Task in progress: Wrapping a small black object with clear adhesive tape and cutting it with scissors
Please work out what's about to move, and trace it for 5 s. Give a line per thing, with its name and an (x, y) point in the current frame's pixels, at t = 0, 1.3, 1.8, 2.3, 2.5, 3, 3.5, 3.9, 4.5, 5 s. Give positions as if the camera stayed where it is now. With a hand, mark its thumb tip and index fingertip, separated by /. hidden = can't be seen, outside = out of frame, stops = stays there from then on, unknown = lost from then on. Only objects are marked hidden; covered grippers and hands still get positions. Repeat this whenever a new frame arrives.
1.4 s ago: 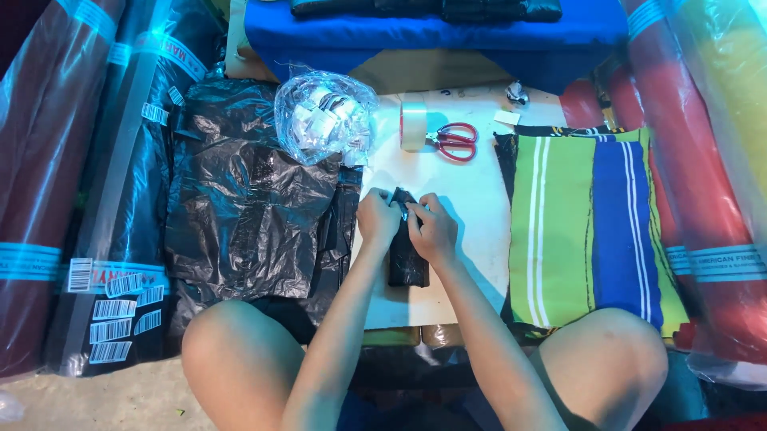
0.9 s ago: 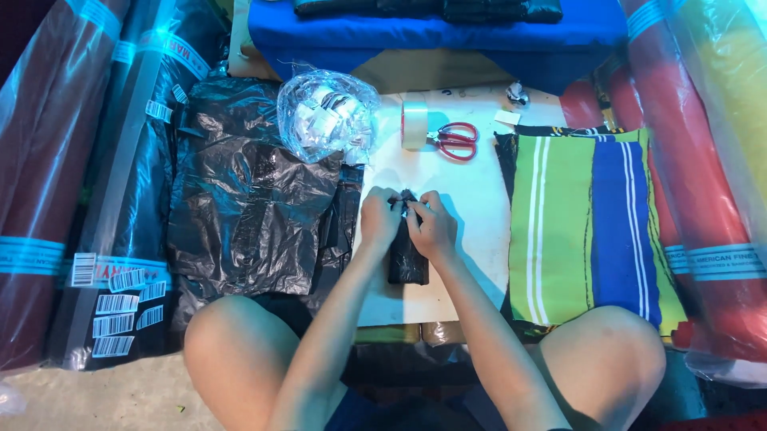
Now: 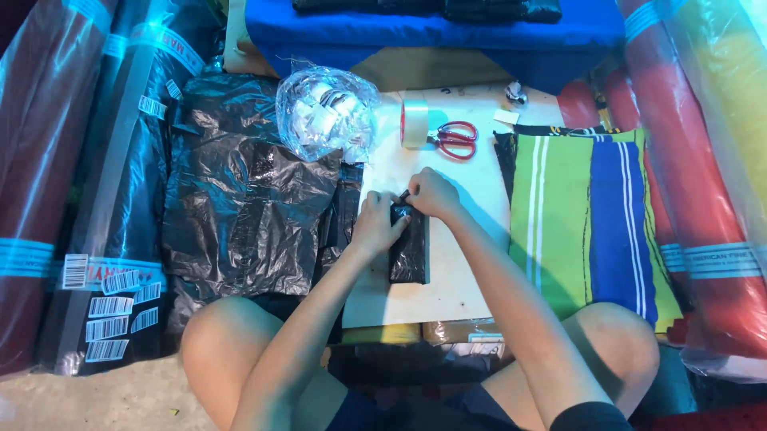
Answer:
small black plastic-wrapped package: (409, 241) (411, 228) (408, 229) (412, 231) (414, 228) stops
left hand: (407, 218)/(396, 202) (400, 194)/(402, 188) (398, 195)/(401, 190) (402, 198)/(409, 190) (407, 199)/(416, 191) (410, 207)/(419, 194) (409, 184)/(410, 170) (406, 187)/(400, 175) (406, 195)/(408, 183) (408, 198)/(410, 193)
right hand: (408, 200)/(411, 195) (414, 205)/(420, 176) (412, 211)/(415, 177) (412, 210)/(420, 180) (415, 206)/(425, 181) (421, 202)/(427, 180) (430, 191)/(423, 184) (425, 193)/(421, 193) stops

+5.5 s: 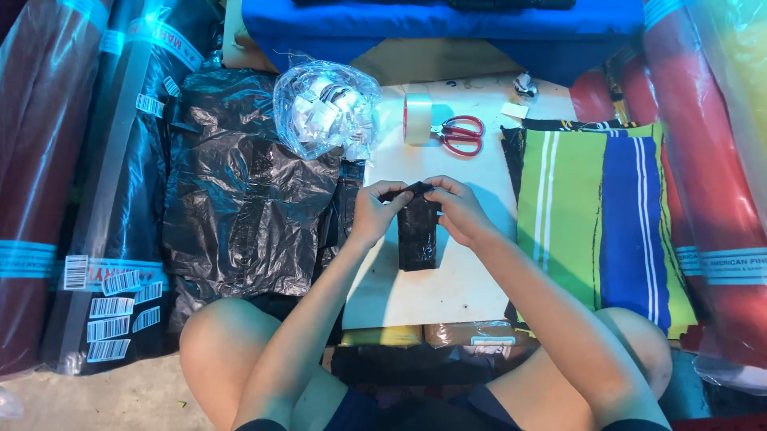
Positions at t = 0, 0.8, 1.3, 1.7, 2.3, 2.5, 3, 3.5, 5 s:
left hand: (406, 196)/(407, 189) (404, 201)/(407, 190) (409, 204)/(413, 196) (413, 210)/(413, 197) (406, 196)/(407, 188) (407, 198)/(408, 200) (409, 195)/(414, 202) (417, 196)/(414, 182) (412, 205)/(407, 186)
right hand: (429, 192)/(422, 184) (438, 187)/(423, 185) (424, 198)/(419, 191) (423, 203)/(418, 192) (416, 204)/(423, 189) (414, 208)/(408, 194) (422, 192)/(422, 180) (427, 193)/(424, 191) (408, 212)/(408, 181)

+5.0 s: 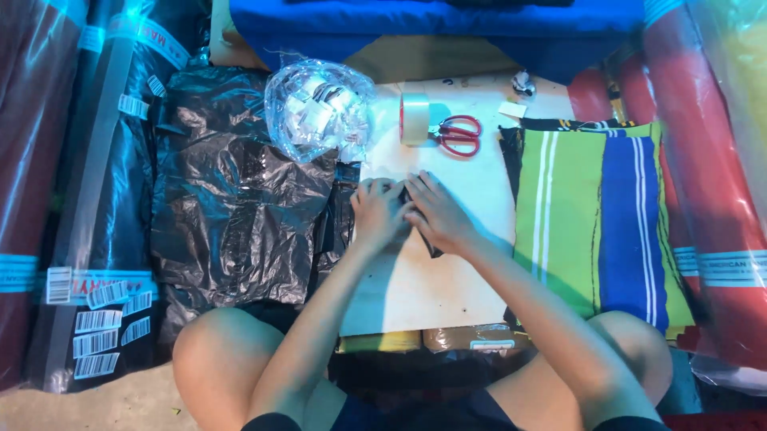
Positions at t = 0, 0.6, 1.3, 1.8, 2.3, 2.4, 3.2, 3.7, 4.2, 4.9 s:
small black plastic-wrapped package: (417, 220) (424, 224) (434, 222) stops
roll of clear adhesive tape: (413, 119) (413, 119) (413, 124) (404, 137) (412, 190) (410, 192) (416, 180) stops
left hand: (409, 207)/(403, 187) (401, 214)/(406, 202) (391, 193)/(397, 187) (371, 156)/(363, 140) (411, 201)/(389, 162) (398, 192)/(385, 162) (396, 183)/(389, 162) (395, 180)/(391, 161) (399, 180)/(391, 158) (420, 196)/(392, 155)
right hand: (406, 215)/(405, 183) (405, 222)/(402, 186) (426, 114)/(424, 117) (436, 142)/(423, 145) (440, 197)/(426, 204) (437, 201)/(422, 206) (443, 186)/(428, 183) (445, 184)/(429, 178) (444, 188)/(429, 185) (448, 182)/(434, 186)

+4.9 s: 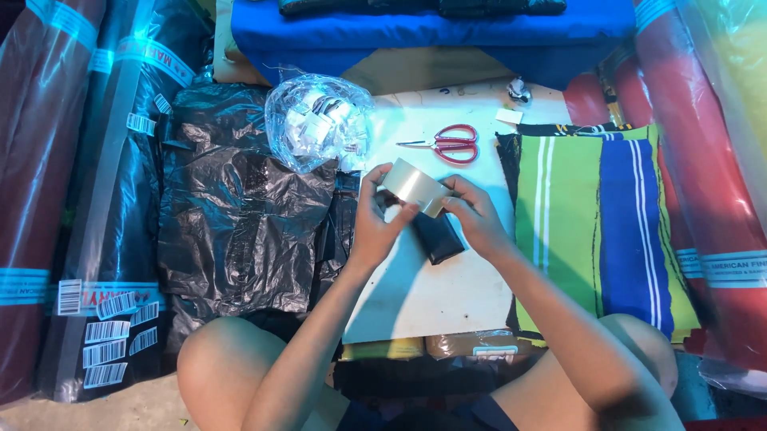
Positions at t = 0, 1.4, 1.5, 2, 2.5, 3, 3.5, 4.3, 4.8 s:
roll of clear adhesive tape: (416, 188) (419, 189) (420, 190) (417, 189) (419, 190) (419, 189) (415, 186) (425, 204) (424, 206)
left hand: (418, 205)/(390, 165) (440, 224)/(393, 161) (434, 223)/(398, 162) (436, 224)/(391, 159) (433, 220)/(402, 167) (435, 219)/(400, 167) (437, 218)/(385, 164) (409, 207)/(409, 190) (409, 214)/(405, 194)
right hand: (447, 190)/(433, 194) (450, 201)/(435, 209) (449, 200)/(433, 209) (443, 201)/(431, 209) (445, 198)/(431, 210) (447, 199)/(436, 212) (436, 195)/(430, 182) (422, 206)/(432, 185) (422, 208)/(430, 185)

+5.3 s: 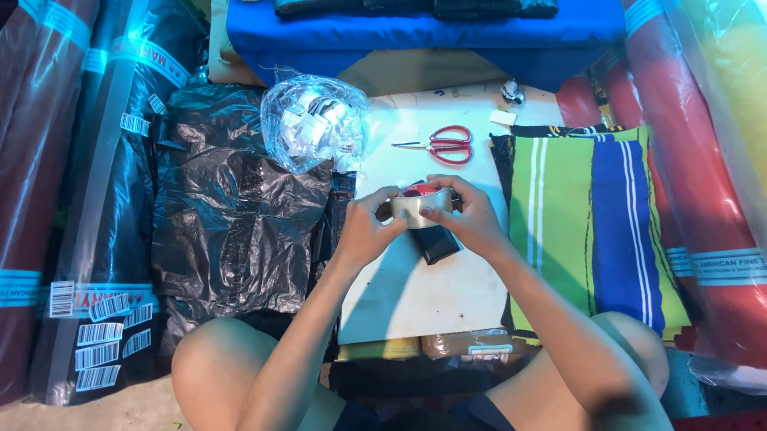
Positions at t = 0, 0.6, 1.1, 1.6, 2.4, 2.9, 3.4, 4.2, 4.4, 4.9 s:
left hand: (404, 214)/(402, 193) (408, 206)/(408, 188) (402, 211)/(402, 189) (401, 211)/(399, 188) (404, 204)/(401, 196) (403, 205)/(401, 200) (397, 210)/(397, 213) (404, 205)/(398, 197) (404, 205)/(400, 198) (391, 200)/(396, 199)
right hand: (419, 206)/(427, 183) (420, 204)/(429, 181) (416, 211)/(427, 187) (416, 208)/(427, 184) (416, 204)/(438, 178) (417, 209)/(438, 181) (411, 217)/(431, 192) (413, 206)/(435, 184) (413, 207)/(434, 183) (430, 192)/(442, 177)

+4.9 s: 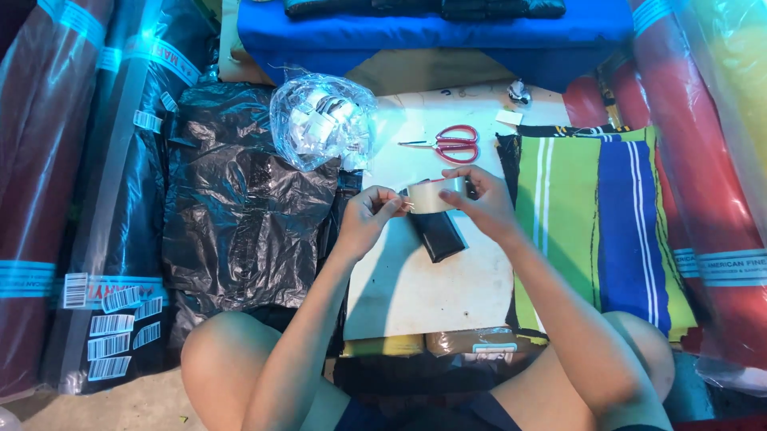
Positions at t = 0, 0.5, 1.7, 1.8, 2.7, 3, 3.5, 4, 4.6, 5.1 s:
roll of clear adhesive tape: (436, 195) (435, 193) (450, 192) (451, 190) (397, 168) (393, 166) (396, 160) (395, 155) (415, 163) (415, 159)
red-handled scissors: (446, 145) (446, 145) (446, 145) (446, 145) (448, 147) (448, 154) (464, 194) (420, 224) (420, 206) (418, 202)
left hand: (399, 200)/(403, 199) (394, 198)/(405, 193) (396, 194)/(392, 201) (396, 192)/(392, 200) (367, 176)/(361, 179) (364, 174)/(359, 179) (360, 171)/(357, 176) (358, 169)/(352, 176) (373, 174)/(367, 180) (372, 172)/(367, 179)
right hand: (437, 192)/(449, 178) (439, 189)/(445, 183) (477, 173)/(465, 174) (479, 173)/(462, 169) (456, 147)/(453, 130) (462, 161)/(460, 149) (463, 199)/(458, 194) (425, 214)/(423, 236) (439, 194)/(412, 218) (433, 195)/(415, 212)

